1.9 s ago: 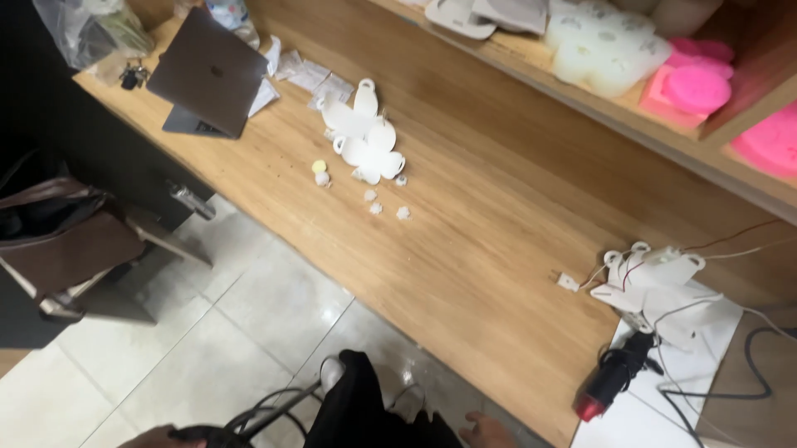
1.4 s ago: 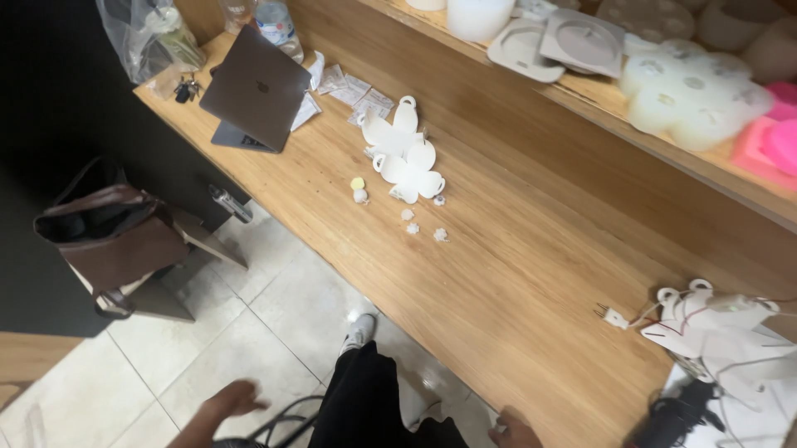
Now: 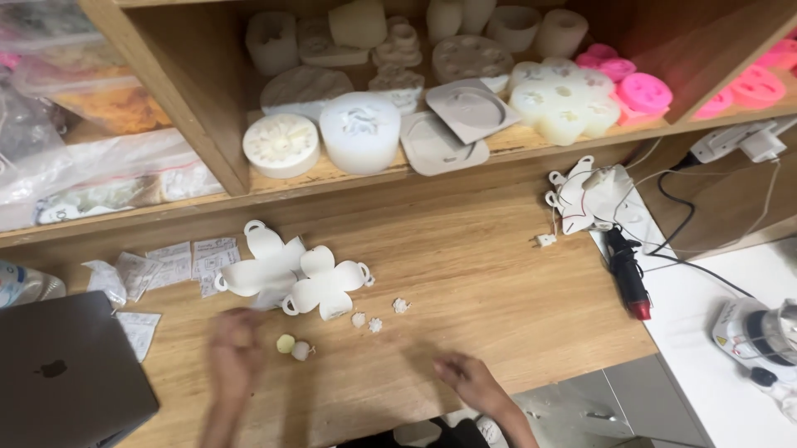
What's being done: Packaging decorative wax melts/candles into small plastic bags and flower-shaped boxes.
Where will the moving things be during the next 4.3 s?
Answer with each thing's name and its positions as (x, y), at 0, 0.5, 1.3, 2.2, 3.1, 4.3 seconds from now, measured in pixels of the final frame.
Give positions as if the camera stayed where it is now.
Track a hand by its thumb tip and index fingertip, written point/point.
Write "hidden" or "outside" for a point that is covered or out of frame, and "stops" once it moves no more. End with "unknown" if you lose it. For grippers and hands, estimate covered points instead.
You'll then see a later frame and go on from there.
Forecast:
printed small plastic bag: (268, 299) (474, 301) (476, 358) (421, 375) (440, 381) (330, 364)
left hand: (256, 323)/(254, 315) (469, 316)/(442, 270) (501, 348)/(496, 330) (438, 349)/(437, 357) (452, 354)/(447, 362) (318, 358)/(320, 366)
right hand: (440, 370)/(443, 361) (519, 297)/(514, 295) (507, 345)/(496, 339) (445, 364)/(450, 348) (468, 353)/(465, 351) (447, 321)/(443, 308)

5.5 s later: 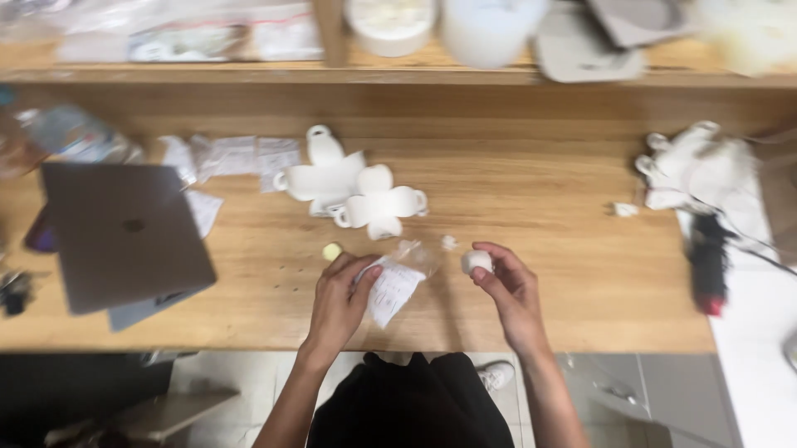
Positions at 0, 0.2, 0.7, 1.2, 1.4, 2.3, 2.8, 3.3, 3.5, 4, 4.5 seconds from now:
printed small plastic bag: (395, 286) (471, 270) (528, 279) (528, 275) (526, 273) (561, 289) (576, 275) (575, 283) (578, 274) (579, 283) (510, 301)
round white wax candle: (477, 263) (525, 271) (591, 306) (577, 311) (573, 302) (592, 307) (614, 298) (601, 310) (605, 296) (609, 308) (527, 330)
left hand: (377, 268)/(378, 259) (456, 266)/(458, 247) (523, 309)/(506, 246) (502, 269)/(516, 236) (500, 275)/(520, 244) (537, 280)/(557, 256) (548, 260)/(553, 241) (540, 253)/(540, 247) (544, 257)/(534, 246) (552, 266)/(557, 233) (507, 257)/(504, 243)
right hand: (470, 268)/(472, 247) (512, 283)/(518, 255) (565, 311)/(566, 282) (540, 327)/(556, 293) (546, 315)/(576, 287) (608, 302)/(616, 283) (635, 286)/(643, 262) (631, 277)/(655, 263) (633, 284)/(654, 254) (631, 296)/(640, 273) (541, 292)/(550, 262)

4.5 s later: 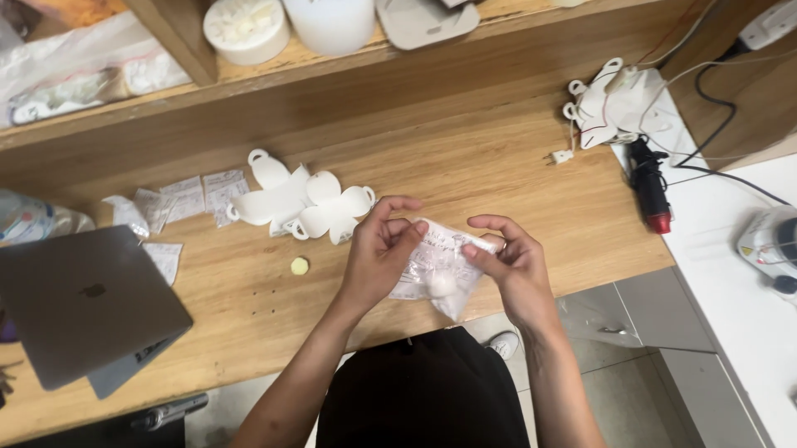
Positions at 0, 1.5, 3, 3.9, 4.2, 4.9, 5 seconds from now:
printed small plastic bag: (438, 268) (464, 261) (416, 275) (536, 287) (602, 263) (520, 264) (518, 265)
round white wax candle: (441, 285) (466, 284) (417, 279) (537, 291) (602, 267) hidden hidden
flower-shaped folding paper box: (333, 209) (333, 209) (333, 209) (344, 221) (403, 169) (524, 267) (524, 267)
left hand: (424, 228)/(421, 217) (455, 276)/(468, 255) (406, 258)/(428, 249) (338, 183)/(330, 170) (373, 156)/(371, 157) (513, 260)/(498, 255) (526, 266)/(502, 253)
right hand: (464, 252)/(468, 224) (501, 248)/(478, 250) (413, 299)/(423, 249) (536, 294)/(540, 281) (597, 275)/(600, 258) (522, 280)/(524, 262) (521, 282)/(523, 264)

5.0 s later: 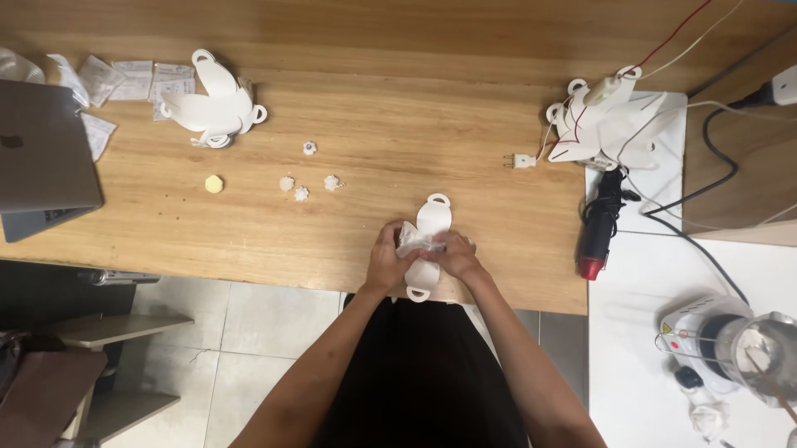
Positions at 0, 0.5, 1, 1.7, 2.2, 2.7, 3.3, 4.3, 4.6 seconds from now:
flower-shaped folding paper box: (427, 248) (431, 251) (435, 248) (442, 241) (441, 243) (437, 241) (431, 237) (435, 239) (437, 242)
left hand: (418, 246)/(401, 226) (422, 250)/(410, 227) (427, 244)/(451, 188) (431, 239)/(437, 229) (430, 240)/(434, 240) (430, 253)/(438, 236) (406, 233)/(415, 228) (428, 240)/(434, 231) (429, 242)/(431, 232)
right hand: (419, 261)/(434, 245) (469, 267)/(468, 244) (421, 308)/(430, 266) (452, 248)/(457, 243) (453, 254)/(453, 233) (444, 244)/(443, 237) (439, 244)/(440, 232) (444, 247)/(441, 232) (444, 246)/(444, 239)

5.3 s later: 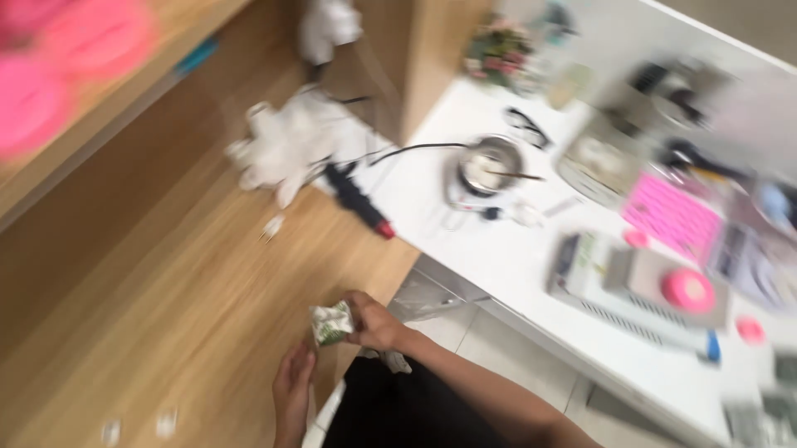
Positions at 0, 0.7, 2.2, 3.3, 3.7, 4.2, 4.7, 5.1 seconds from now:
flower-shaped folding paper box: (331, 322) (773, 344) hidden hidden hidden hidden hidden hidden
printed small plastic bag: outside outside outside outside outside (215, 390) (115, 403) outside
left hand: (310, 356)/(303, 339) (418, 267)/(418, 261) outside outside outside outside outside outside
right hand: (350, 333)/(348, 292) (753, 350)/outside (366, 290)/(361, 275) (351, 392)/(349, 365) outside (207, 379)/(211, 348) (105, 402)/(110, 368) (42, 442)/(69, 398)

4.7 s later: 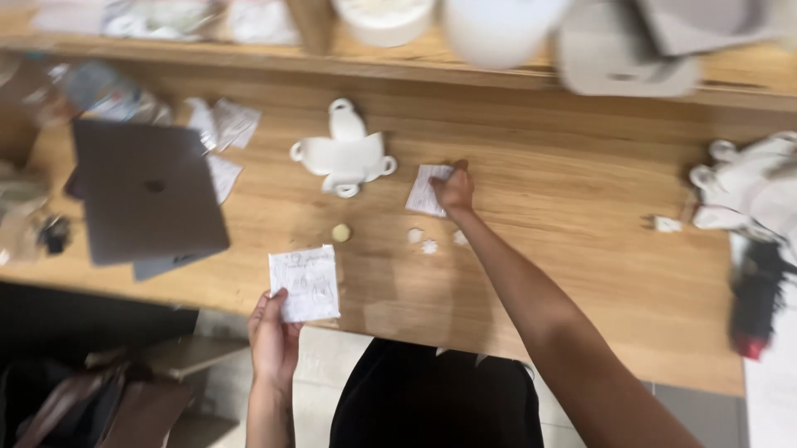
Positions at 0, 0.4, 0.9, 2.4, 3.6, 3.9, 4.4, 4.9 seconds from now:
printed small plastic bag: (304, 284) (274, 331) (505, 331) (587, 349) (779, 433) (763, 424) (713, 403) (714, 402)
printed small plastic bag: (431, 189) (379, 183) (387, 188) stops
left hand: (279, 295)/(283, 288) (264, 347)/(267, 338) (461, 285)/(457, 283) (508, 317)/(511, 307) (619, 366)/(616, 354) (610, 357)/(608, 347) (580, 347)/(579, 336) (582, 346)/(580, 335)
right hand: (429, 181)/(451, 168) (394, 161)/(420, 155) (495, 303)/(504, 284) (594, 355)/(631, 325) outside outside outside outside

